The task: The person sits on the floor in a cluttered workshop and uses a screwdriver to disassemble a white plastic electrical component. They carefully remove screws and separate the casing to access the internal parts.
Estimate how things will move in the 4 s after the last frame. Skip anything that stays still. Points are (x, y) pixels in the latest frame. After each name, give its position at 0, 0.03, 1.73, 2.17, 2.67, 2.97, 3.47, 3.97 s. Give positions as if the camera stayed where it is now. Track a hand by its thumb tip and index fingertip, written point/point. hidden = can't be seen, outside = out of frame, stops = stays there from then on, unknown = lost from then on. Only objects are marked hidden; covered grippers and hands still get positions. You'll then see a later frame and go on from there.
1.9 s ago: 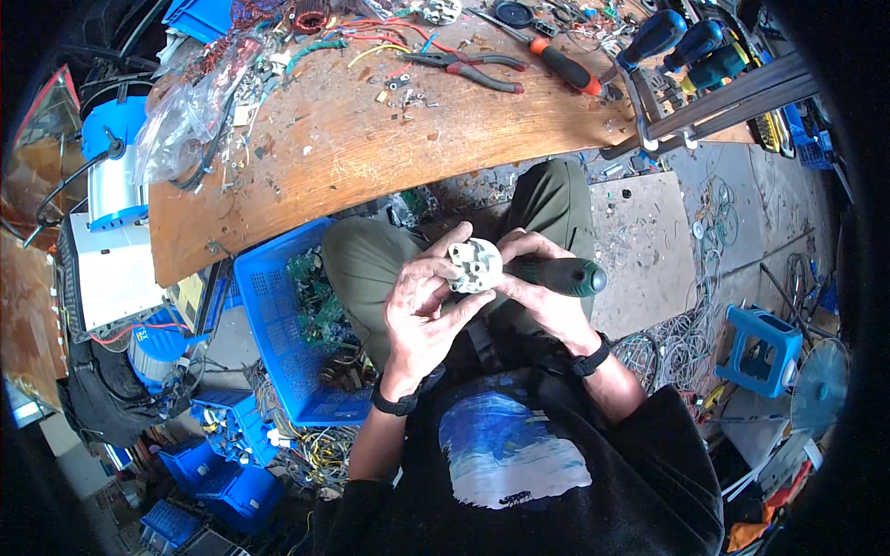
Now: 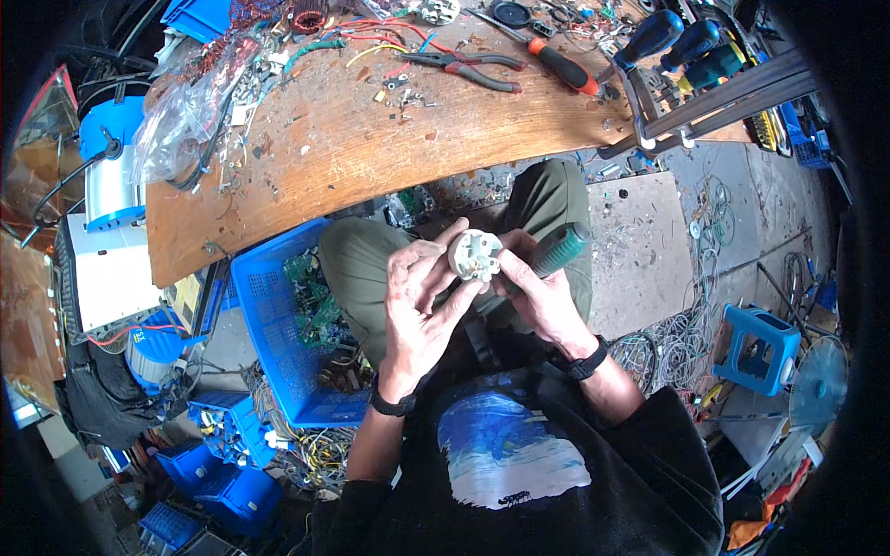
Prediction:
white round plug insert with metal pins: (476, 256) (475, 256) (464, 259) (466, 267) (472, 275) (472, 273) (480, 278) (483, 287)
green-handled screwdriver: (555, 253) (555, 253) (542, 256) (536, 257) (529, 265) (528, 260) (522, 244) (507, 255)
left hand: (478, 290)/(441, 244) (479, 290)/(441, 244) (470, 279)/(459, 242) (454, 273)/(454, 247) (475, 281)/(465, 250) (476, 277)/(464, 249) (481, 291)/(478, 259) (479, 291)/(481, 269)
right hand: (505, 253)/(493, 254) (505, 253)/(494, 254) (488, 270)/(486, 261) (482, 276)/(484, 266) (487, 276)/(488, 270) (485, 273)/(484, 257) (489, 293)/(491, 241) (491, 301)/(495, 258)

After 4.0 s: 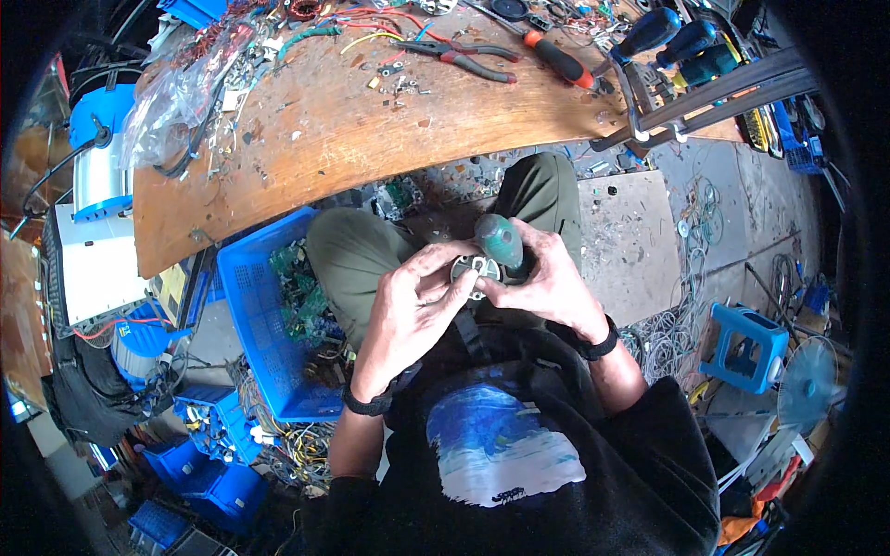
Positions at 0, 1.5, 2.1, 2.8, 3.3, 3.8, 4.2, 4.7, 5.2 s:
white round plug insert with metal pins: (476, 275) (457, 268) (452, 269) (440, 263) (445, 261) (449, 260) (458, 265) (462, 282) (445, 310)
green-handled screwdriver: (501, 243) (531, 245) (533, 238) (531, 238) (535, 275) (543, 254) (538, 257) (553, 279) (557, 285)
left hand: (472, 278)/(474, 257) (432, 257)/(446, 234) (424, 259)/(438, 234) (407, 259)/(424, 236) (407, 260)/(432, 241) (408, 255)/(440, 239) (428, 261)/(441, 237) (431, 278)/(447, 249) (418, 314)/(434, 276)
right hand: (484, 289)/(488, 246) (494, 273)/(489, 275) (493, 259)/(491, 265) (487, 268)/(486, 253) (484, 272)/(498, 260) (487, 275)/(498, 260) (494, 270)/(510, 258) (506, 294)/(519, 274) (520, 311)/(521, 275)

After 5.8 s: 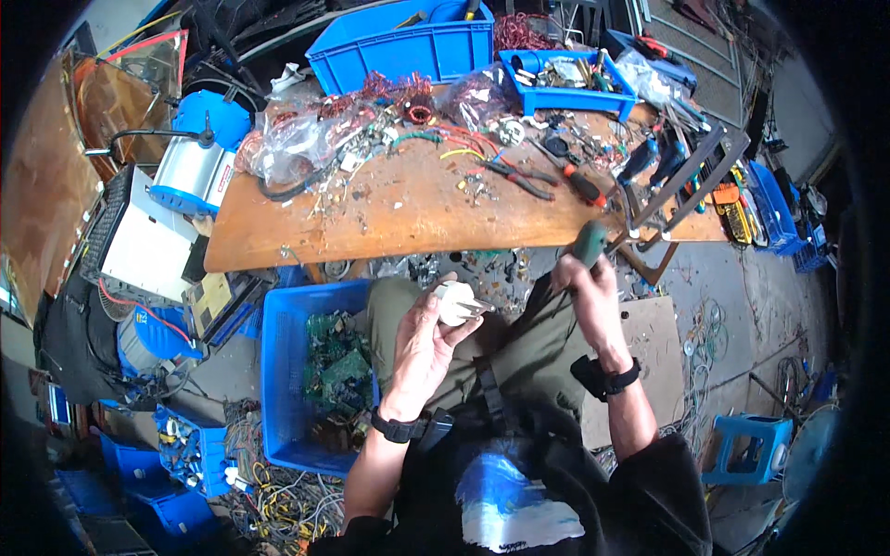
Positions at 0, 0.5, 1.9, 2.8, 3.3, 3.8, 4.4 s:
white round plug insert with metal pins: (458, 303) (476, 225) (503, 224) (497, 215) (494, 220) (498, 226) (497, 227)
green-handled screwdriver: (587, 247) (534, 242) (535, 226) (531, 210) (528, 215) (530, 223) (526, 228)
left hand: (430, 298)/(451, 279) (473, 230)/(470, 208) (510, 242)/(502, 202) (505, 236)/(496, 200) (503, 240)/(497, 207) (502, 243)/(503, 211) (500, 236)/(501, 205)
right hand: (564, 261)/(561, 264) (505, 248)/(503, 254) (517, 229)/(517, 232) (516, 210)/(511, 233) (514, 216)/(511, 233) (509, 229)/(512, 226) (506, 238)/(511, 227)

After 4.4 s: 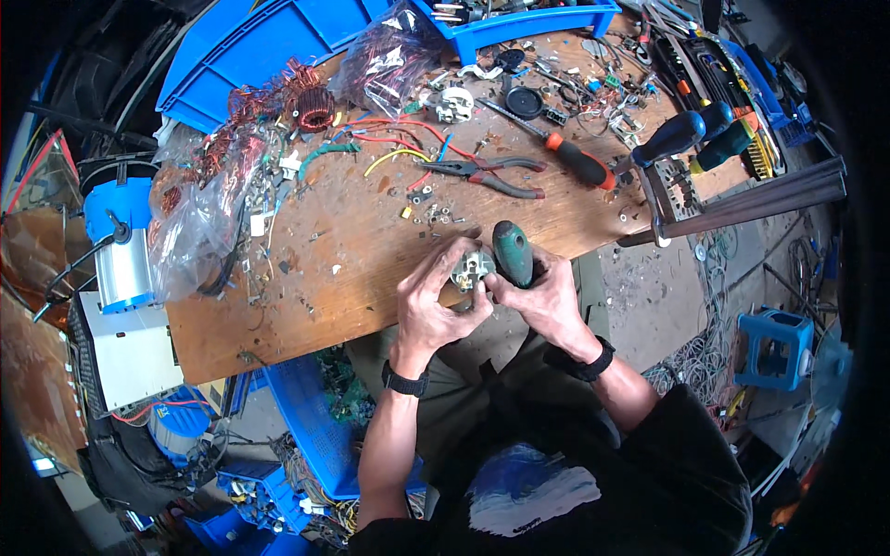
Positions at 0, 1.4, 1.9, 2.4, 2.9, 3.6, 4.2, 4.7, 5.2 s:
white round plug insert with metal pins: (473, 268) (477, 261) (477, 261) (473, 257) (472, 253) (462, 247) (476, 227) (462, 229) (453, 228)
green-handled screwdriver: (512, 254) (517, 238) (514, 240) (513, 238) (515, 241) hidden hidden (712, 529) (561, 225)
left hand: (480, 281)/(469, 238) (497, 286)/(468, 241) (495, 285)/(466, 239) (492, 281)/(463, 236) (489, 277)/(459, 232) (479, 266)/(451, 229) (492, 247)/(469, 211) (488, 251)/(467, 210) (463, 244)/(441, 206)
right hand: (489, 283)/(490, 253) (500, 254)/(497, 246) stops

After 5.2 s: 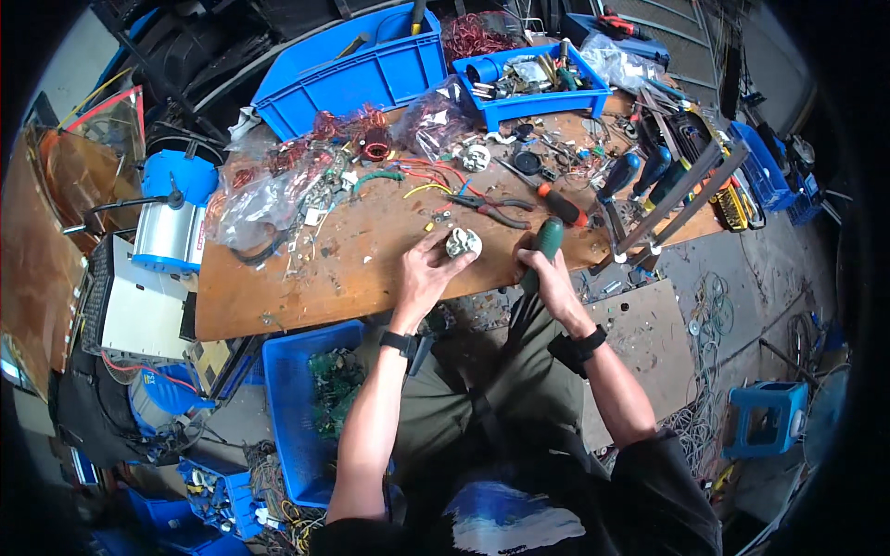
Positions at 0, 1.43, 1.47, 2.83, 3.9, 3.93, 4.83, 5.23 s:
white round plug insert with metal pins: (463, 245) (453, 240) (453, 241) (442, 236) (471, 289) (474, 291) (472, 334) (474, 334)
green-handled screwdriver: (544, 250) (507, 248) (506, 249) (519, 251) (538, 284) (539, 285) (543, 306) (550, 304)
left hand: (469, 256)/(457, 228) (437, 237)/(449, 237) (438, 237)/(449, 238) (428, 236)/(438, 229) (440, 281)/(478, 277) (441, 284)/(479, 281) (493, 346)/(467, 308) (502, 357)/(468, 307)
right hand: (522, 251)/(521, 259) (482, 258)/(491, 258) (480, 259)/(489, 257) (490, 262)/(500, 277) (506, 295)/(510, 283) (507, 295)/(510, 284) (512, 317)/(522, 325) (518, 320)/(526, 333)

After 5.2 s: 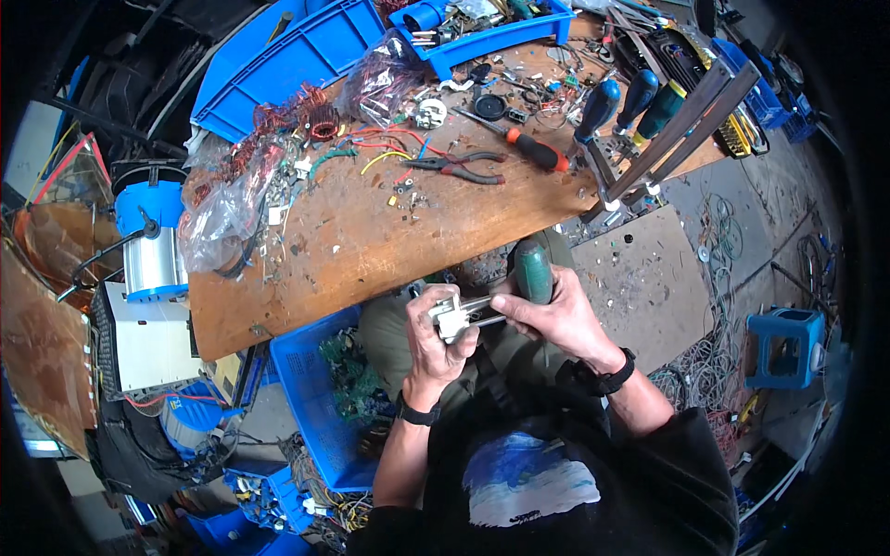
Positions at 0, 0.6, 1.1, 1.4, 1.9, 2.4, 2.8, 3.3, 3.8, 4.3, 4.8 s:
white round plug insert with metal pins: (451, 320) (476, 318) (487, 318) (495, 316) (503, 310) (479, 298) (472, 300) stops
green-handled screwdriver: (533, 274) (553, 277) (554, 275) (551, 277) (544, 274) (544, 278) (530, 290) (534, 281) (534, 290) (542, 291) (547, 286)
left hand: (486, 340)/(442, 288) (499, 333)/(473, 297) (508, 337)/(480, 309) (515, 337)/(491, 305) (514, 331)/(499, 301) (494, 314)/(456, 285) (476, 310)/(451, 280) (486, 325)/(458, 283) (473, 317)/(444, 279) (473, 314)/(444, 277) (481, 316)/(449, 278)
right hand: (496, 298)/(510, 309) (517, 299)/(521, 298) (525, 294)/(523, 290) (526, 294)/(519, 291) (527, 285)/(519, 283) (509, 309)/(510, 295) (505, 312)/(506, 310) (513, 297)/(506, 300) (506, 306)/(508, 312) (506, 307)/(514, 304) (509, 298)/(516, 316)

